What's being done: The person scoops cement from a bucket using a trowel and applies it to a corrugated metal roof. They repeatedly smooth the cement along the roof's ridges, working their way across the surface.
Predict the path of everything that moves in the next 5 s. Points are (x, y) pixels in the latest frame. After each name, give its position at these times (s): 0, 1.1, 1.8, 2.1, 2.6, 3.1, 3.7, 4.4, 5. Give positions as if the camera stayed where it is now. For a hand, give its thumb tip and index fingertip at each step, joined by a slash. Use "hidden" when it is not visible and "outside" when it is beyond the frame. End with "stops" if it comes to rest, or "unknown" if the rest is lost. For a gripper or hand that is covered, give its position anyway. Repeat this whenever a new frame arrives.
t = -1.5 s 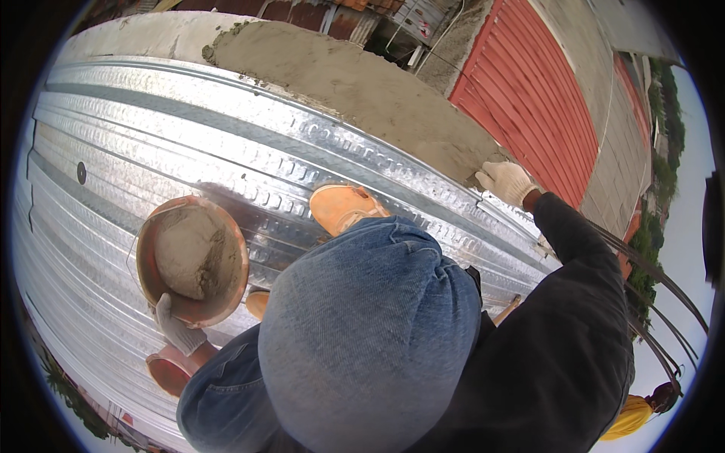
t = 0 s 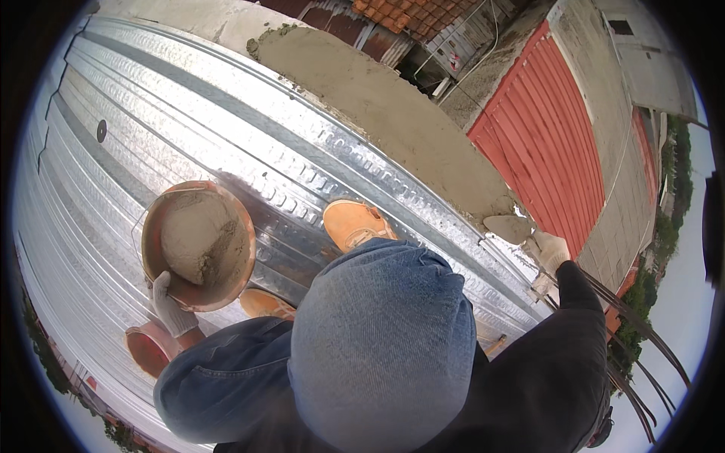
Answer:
metal trowel with wooden handle: (515, 231) (221, 204) (233, 239) (251, 166) (310, 30) (304, 59) (368, 103) (329, 54) (383, 110)
left hand: (164, 277)/(158, 262) (162, 262)/(160, 247) (162, 257)/(160, 244) (161, 264)/(160, 251) (161, 267)/(160, 254) stops
right hand: (529, 241)/(535, 243) (267, 188)/(258, 168) (259, 221)/(269, 202) (296, 178)/(314, 175) (330, 77)/(340, 62) (328, 54)/(353, 50) (397, 107)/(419, 108) (358, 60)/(383, 62) (414, 109)/(431, 109)

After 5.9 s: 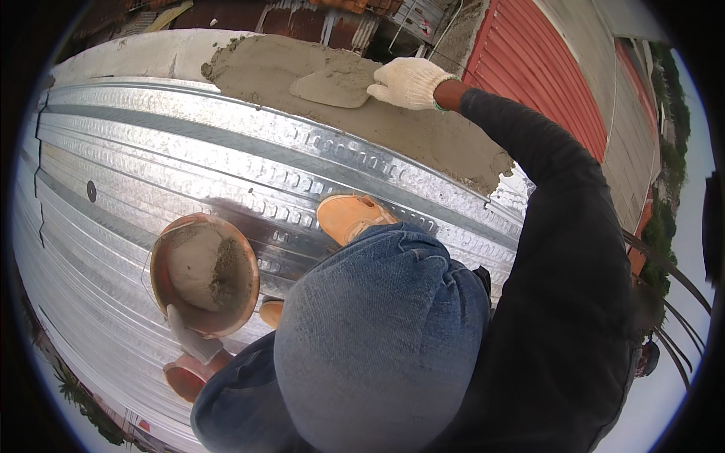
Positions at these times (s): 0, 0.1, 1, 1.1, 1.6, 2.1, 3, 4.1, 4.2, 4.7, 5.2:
metal trowel with wooden handle: (340, 89) (358, 103) (506, 172) (488, 160) (219, 228) (229, 265) (249, 266) (525, 171) (521, 185) (480, 172) (443, 144)
left hand: (168, 310)/(174, 299) (168, 311)/(174, 301) (175, 301)/(176, 291) (178, 300)/(179, 290) (181, 301)/(174, 291) (179, 302)/(173, 289) (181, 296)/(173, 283) (181, 305)/(182, 296) (183, 306)/(183, 297) (183, 310)/(183, 299) (186, 313)/(184, 299)
right hand: (376, 93)/(397, 92) (395, 105)/(413, 104) (525, 192)/(532, 194) (506, 182)/(513, 180) (263, 213)/(256, 194) (258, 253)/(256, 233) (267, 251)/(279, 227) (526, 202)/(523, 208) (520, 203)/(509, 212) (468, 181)/(458, 189) (431, 163)/(422, 173)

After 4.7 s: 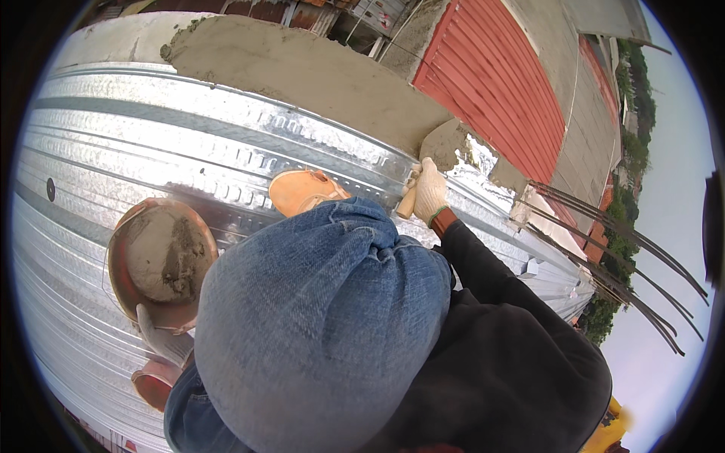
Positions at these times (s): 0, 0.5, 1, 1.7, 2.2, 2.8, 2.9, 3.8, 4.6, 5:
metal trowel with wooden handle: (438, 151) (401, 122) (325, 77) (297, 57) (397, 131) (479, 171) (470, 161) (160, 241) (174, 223) (204, 253)
left hand: (141, 304)/(140, 294) (143, 307)/(141, 293) (142, 308)/(140, 294) (142, 303)/(140, 294) (140, 309)/(142, 297) (144, 306)/(142, 295) (146, 304)/(141, 293) (139, 294)/(133, 276) (148, 289)/(139, 269) (146, 296)/(142, 278)
right hand: (427, 159)/(416, 168) (389, 141)/(380, 151) (329, 112)/(327, 129) (308, 110)/(319, 105) (429, 143)/(439, 146) (494, 181)/(502, 180) (492, 175)/(499, 175) (190, 224)/(183, 207) (189, 228)/(198, 196) (212, 246)/(232, 224)

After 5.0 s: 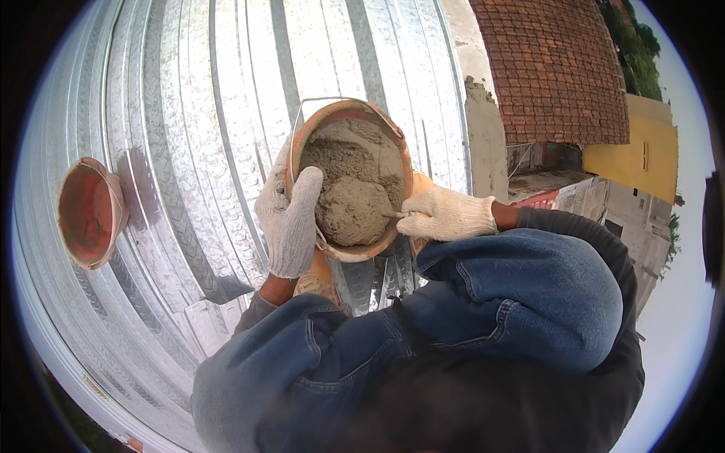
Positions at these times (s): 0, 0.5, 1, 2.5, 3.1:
orange bucket of cement: (350, 180) (348, 179) (348, 180) (363, 177) (450, 58)
metal trowel with wooden handle: (365, 212) (456, 138) (506, 67) (494, 143) (508, 45)
left hand: (314, 170)/(297, 144) (309, 170)/(293, 148) (291, 188)/(284, 156) (315, 171)/(324, 133) (429, 26)/(425, 5)
right hand: (403, 225)/(413, 228) (487, 174)/(490, 195) (494, 94)/(495, 99) (495, 179)/(496, 183) (528, 102)/(537, 92)

